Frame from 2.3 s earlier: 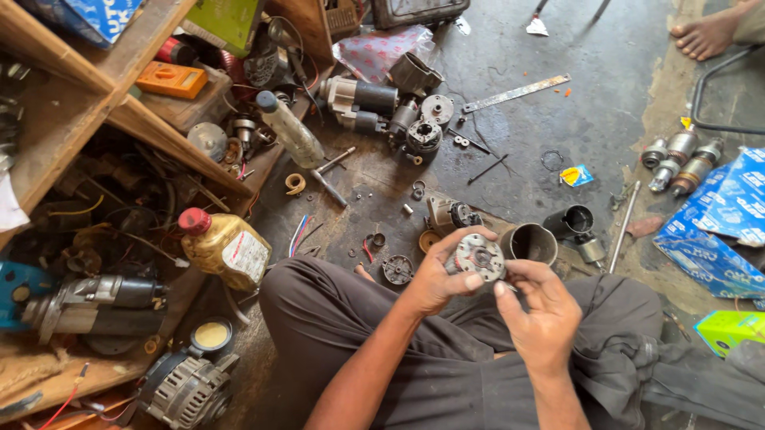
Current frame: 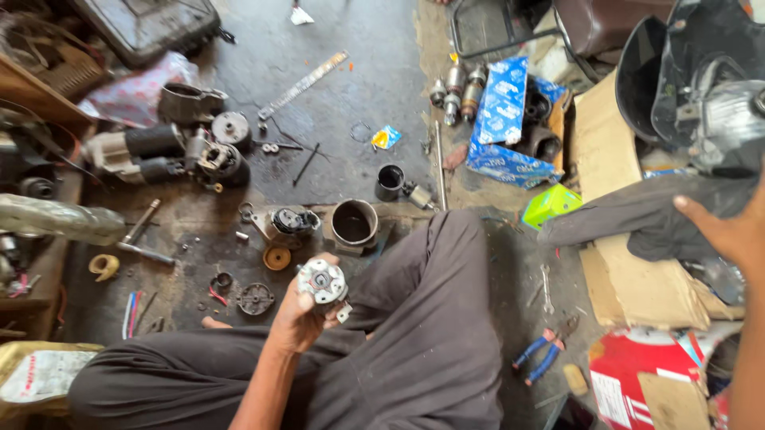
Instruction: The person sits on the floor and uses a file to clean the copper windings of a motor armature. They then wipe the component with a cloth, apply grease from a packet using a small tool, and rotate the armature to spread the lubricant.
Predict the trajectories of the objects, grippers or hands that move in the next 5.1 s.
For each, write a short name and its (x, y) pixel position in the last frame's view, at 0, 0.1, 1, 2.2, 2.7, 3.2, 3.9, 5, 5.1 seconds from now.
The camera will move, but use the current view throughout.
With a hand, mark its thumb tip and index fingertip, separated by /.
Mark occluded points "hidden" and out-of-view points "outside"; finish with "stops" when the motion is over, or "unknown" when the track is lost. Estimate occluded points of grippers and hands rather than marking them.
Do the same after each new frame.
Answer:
small armature with round brush holder plate: (323, 283) (317, 284) (358, 365) (375, 322) (348, 274) hidden hidden (346, 282) (346, 282)
dark grey cloth: (651, 217) (660, 215) hidden hidden (618, 216) (618, 216) (618, 216) hidden hidden
yellow and white grease packet: hidden hidden hidden hidden (500, 290) (438, 267) (343, 276) (248, 234) (250, 235)
left hand: (305, 297)/(332, 262) (300, 297)/(328, 262) (353, 373)/(383, 319) (398, 342)/(387, 301) (361, 283)/(343, 259) (355, 285)/(329, 263) (356, 309)/(363, 306) (266, 239)/(276, 236) (267, 242)/(278, 237)

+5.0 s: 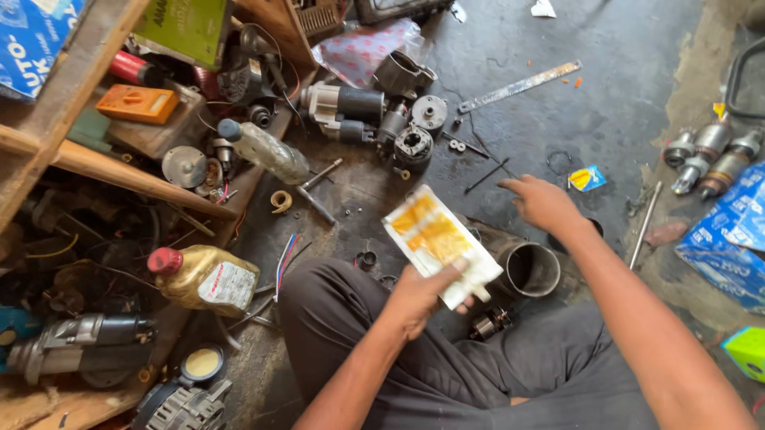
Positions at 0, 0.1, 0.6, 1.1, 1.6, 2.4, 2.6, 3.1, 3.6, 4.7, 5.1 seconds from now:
yellow and white grease packet: (440, 245) (442, 250) (438, 248) (435, 266) (457, 277) (468, 283) (471, 281) (480, 287) stops
thin black metal rod: (486, 176) (486, 176) (487, 167) (496, 217) (514, 321) (513, 326) (513, 330) (517, 335) (507, 337) (510, 339) (509, 345)
left hand: (459, 263)/(464, 259) (460, 268)/(467, 262) (455, 262)/(462, 254) (454, 265)/(460, 254) (474, 272)/(477, 259) (483, 287)/(482, 270) (483, 292)/(483, 267) (487, 300)/(492, 284) (482, 290)/(484, 281) stops
right hand: (517, 200)/(500, 183) (506, 192)/(487, 174) (493, 182)/(489, 172) (563, 285)/(561, 274) (543, 358)/(548, 343) (532, 361)/(538, 344) (532, 365)/(537, 347) (535, 363)/(535, 344) (532, 366)/(530, 349) (523, 365)/(525, 345) (528, 362)/(522, 346)

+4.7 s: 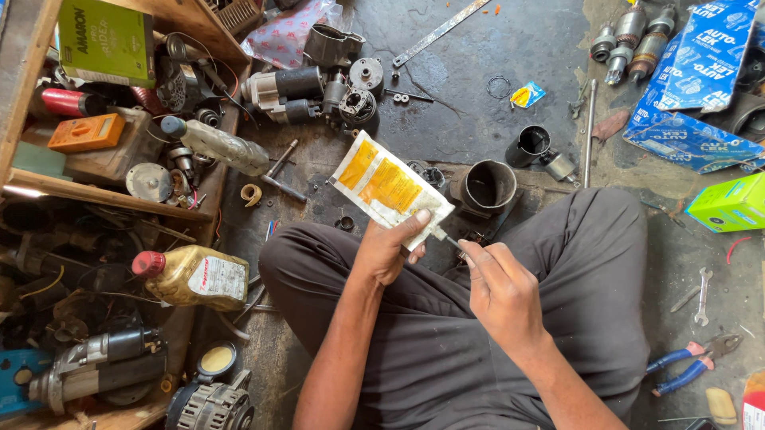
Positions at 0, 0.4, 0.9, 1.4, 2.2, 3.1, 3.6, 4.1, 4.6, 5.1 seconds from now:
yellow and white grease packet: (390, 189) (389, 188) (375, 185) (354, 181) stops
thin black metal rod: (454, 242) (456, 248) (473, 246) (508, 251) (516, 252) (503, 253) (410, 234) (337, 219) stops
round grey motor end cover: hidden hidden hidden (374, 238) (374, 238) (374, 238) (374, 238) (374, 238) (404, 230) (440, 221)
left hand: (427, 213)/(428, 209) (424, 212)/(426, 208) (397, 191)/(404, 193) (452, 245)/(462, 233) (513, 270)/(522, 267) (506, 268)/(488, 280) (425, 212)/(419, 216) (323, 247)/(273, 235) (401, 256)/(392, 249) (408, 161)/(422, 157)
right hand: (470, 259)/(464, 240) (472, 255)/(465, 244) (492, 260)/(479, 251) (508, 257)/(508, 247) (517, 266)/(515, 240) (517, 268)/(514, 240) (533, 255)/(538, 229) (454, 258)/(452, 222) (373, 238)/(358, 214) (451, 223)/(481, 168)

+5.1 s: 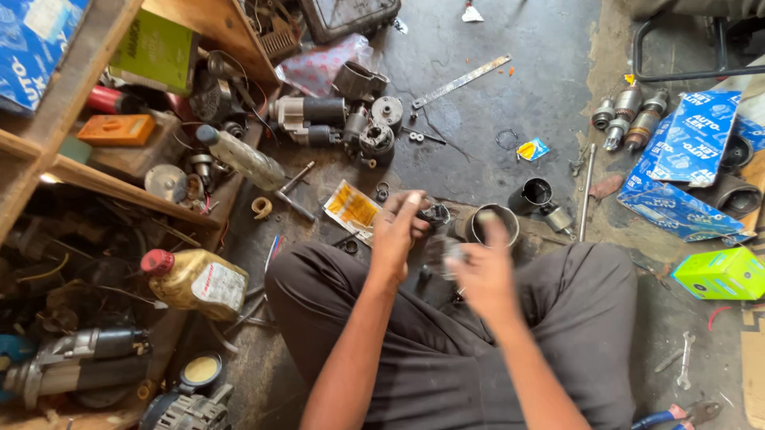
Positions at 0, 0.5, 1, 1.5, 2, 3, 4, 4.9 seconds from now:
round grey motor end cover: (446, 257) (497, 275) (498, 289) (490, 251) (494, 230) (481, 301) stops
left hand: (424, 198)/(436, 197) (469, 248)/(523, 264) (488, 257)/(526, 278) (512, 259)/(500, 235) (503, 241)/(486, 207) (484, 256)/(506, 269) stops
right hand: (451, 263)/(485, 216) (507, 305)/(551, 252) (502, 325)/(513, 274) (545, 322)/(606, 283) (567, 314)/(602, 289) (478, 350)/(502, 283) (494, 330)/(506, 290) (488, 339)/(511, 301)

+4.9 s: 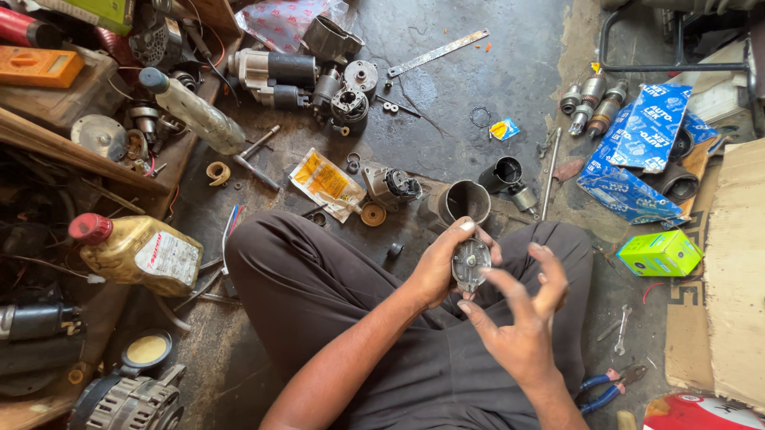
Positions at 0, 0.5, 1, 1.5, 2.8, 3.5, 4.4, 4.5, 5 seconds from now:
round grey motor end cover: (470, 264) (474, 271) (472, 266) (469, 268) (475, 270) (429, 230) (432, 232) (434, 230) (450, 242)
left hand: (466, 221)/(483, 239) (476, 229)/(490, 246) (471, 223)/(487, 243) (471, 227)/(485, 246) (476, 230)/(490, 247) (413, 198)/(440, 208) (423, 198)/(447, 213) (424, 197)/(448, 211) (435, 203)/(461, 219)
right hand: (463, 305)/(490, 268) (466, 304)/(483, 265) (467, 297)/(489, 267) (456, 301)/(472, 271) (459, 297)/(483, 271) (586, 323)/(563, 318) (572, 344)/(553, 343) (601, 378)/(570, 372) (614, 412)/(626, 420)

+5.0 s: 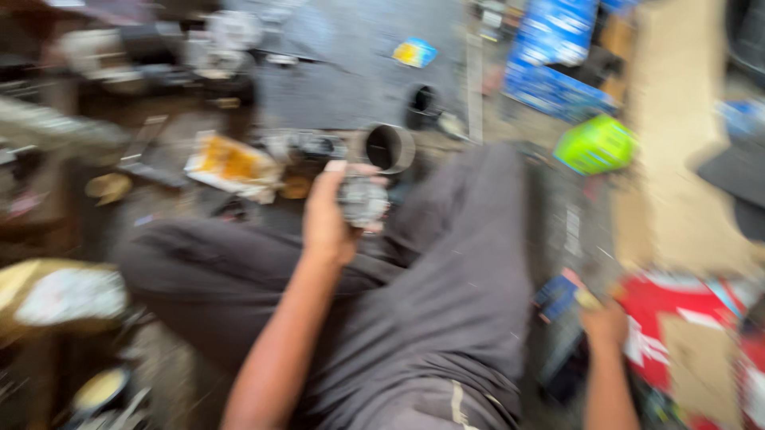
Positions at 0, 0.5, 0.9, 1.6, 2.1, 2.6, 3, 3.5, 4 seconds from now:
round grey motor end cover: (362, 201) (383, 216) (383, 216) (385, 218) (382, 217) (384, 218) (386, 219) (386, 217) (391, 225)
screwdriver with cream handle: (587, 299) (479, 261) (302, 297) (266, 317) (276, 315) (397, 271) (401, 252) (335, 318) (419, 274)
left hand: (332, 164)/(366, 172) (358, 173)/(396, 190) (357, 173)/(398, 192) (361, 174)/(401, 194) (355, 174)/(397, 193) (354, 172)/(400, 194) (355, 171)/(403, 196) (351, 171)/(399, 194) (376, 185)/(411, 192)
right hand: (583, 299)/(595, 303) (506, 227)/(522, 218) (421, 235)/(433, 217) (408, 244)/(415, 229) (408, 249)/(415, 233) (451, 234)/(464, 227) (444, 228)/(455, 225) (415, 253)/(422, 249) (456, 240)/(466, 231)

